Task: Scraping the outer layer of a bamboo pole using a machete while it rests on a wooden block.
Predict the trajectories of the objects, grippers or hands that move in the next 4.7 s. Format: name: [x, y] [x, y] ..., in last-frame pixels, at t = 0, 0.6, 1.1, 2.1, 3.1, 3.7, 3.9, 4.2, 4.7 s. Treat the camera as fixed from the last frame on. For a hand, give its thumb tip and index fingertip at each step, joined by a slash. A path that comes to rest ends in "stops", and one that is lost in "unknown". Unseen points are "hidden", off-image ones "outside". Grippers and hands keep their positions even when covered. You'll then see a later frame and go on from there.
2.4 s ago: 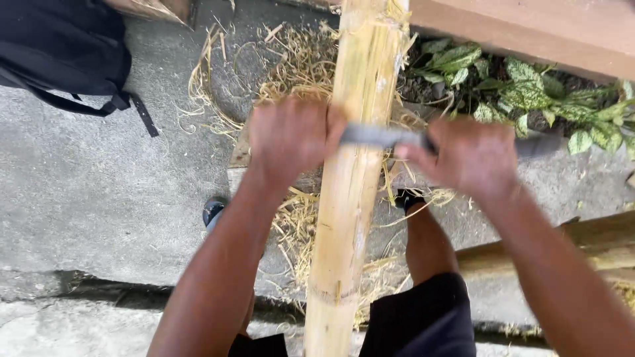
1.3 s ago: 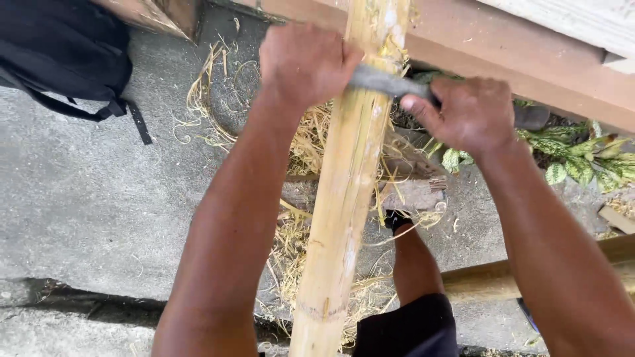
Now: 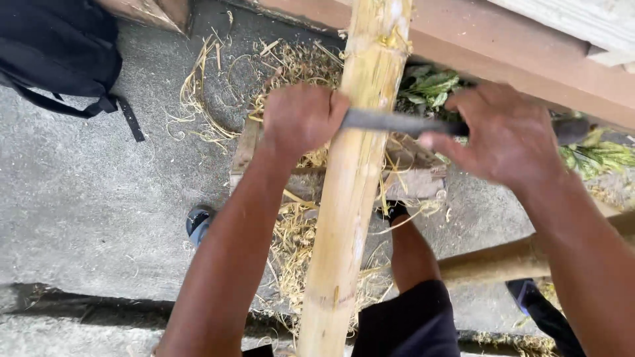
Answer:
machete with black handle: [417, 125] [399, 178] [395, 73] [402, 76] [416, 48] [407, 284] [406, 276] [406, 153] [406, 82]
left hand: [337, 93]/[324, 107] [324, 129]/[296, 142] [311, 16]/[286, 32] [308, 16]/[294, 26] outside/[324, 10] [327, 226]/[321, 230] [327, 211]/[318, 217] [323, 86]/[312, 96] [309, 21]/[301, 28]
right hand: [425, 144]/[460, 115] [458, 193]/[469, 202] [452, 101]/[470, 99] [455, 98]/[470, 98] [472, 86]/[482, 100] [451, 304]/[464, 293] [451, 295]/[468, 290] [455, 181]/[472, 195] [461, 112]/[474, 124]

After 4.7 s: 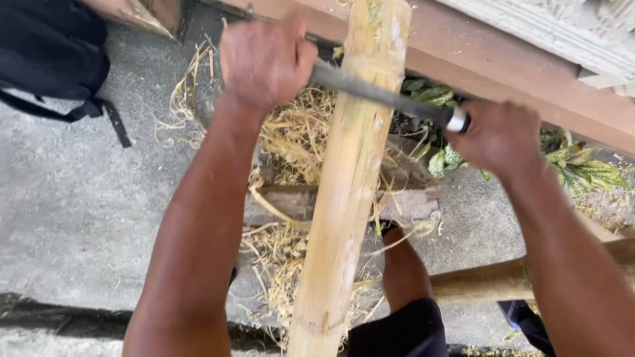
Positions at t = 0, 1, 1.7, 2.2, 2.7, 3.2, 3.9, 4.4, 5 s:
machete with black handle: [399, 101] [388, 99] [377, 296] [394, 74] [379, 212] [429, 326] [441, 265] [447, 292] [452, 236]
left hand: [300, 38]/[292, 46] [303, 27]/[288, 33] [298, 244]/[291, 243] [308, 14]/[288, 18] [298, 154]/[288, 159] [453, 308]/[422, 285] [449, 233]/[411, 237] [456, 256]/[414, 259] [464, 198]/[425, 203]
right hand: [455, 131]/[468, 144] [444, 136]/[452, 150] [418, 295]/[425, 278] [441, 111]/[454, 118] [414, 234]/[432, 222] outside [460, 316]/[492, 326] [472, 335]/[501, 338] [469, 292]/[500, 307]

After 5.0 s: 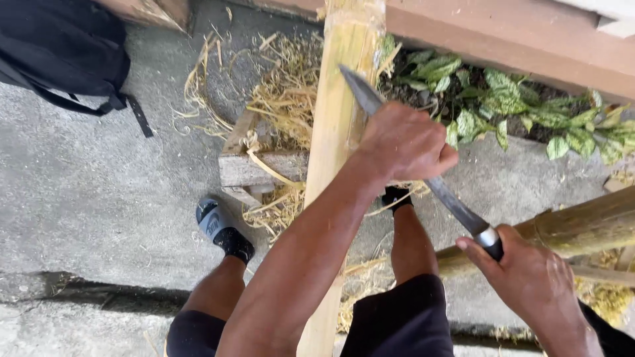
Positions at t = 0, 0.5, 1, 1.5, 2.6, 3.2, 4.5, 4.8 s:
machete with black handle: [440, 190] [402, 219] [361, 238] [363, 218] [365, 25] [363, 201] [370, 75] [387, 172]
left hand: [448, 150]/[409, 158] [319, 153]/[308, 146] [295, 196]/[281, 208] [313, 175]/[292, 203] [322, 30]/[305, 44] [315, 164]/[295, 193] [316, 37]/[297, 64] [312, 143]/[303, 155]
right hand: [460, 246]/[494, 261] [445, 247]/[459, 243] [359, 249]/[391, 243] [358, 230]/[396, 229] [372, 20]/[404, 29] [362, 212]/[397, 216] [376, 95]/[418, 100] [423, 183]/[449, 161]

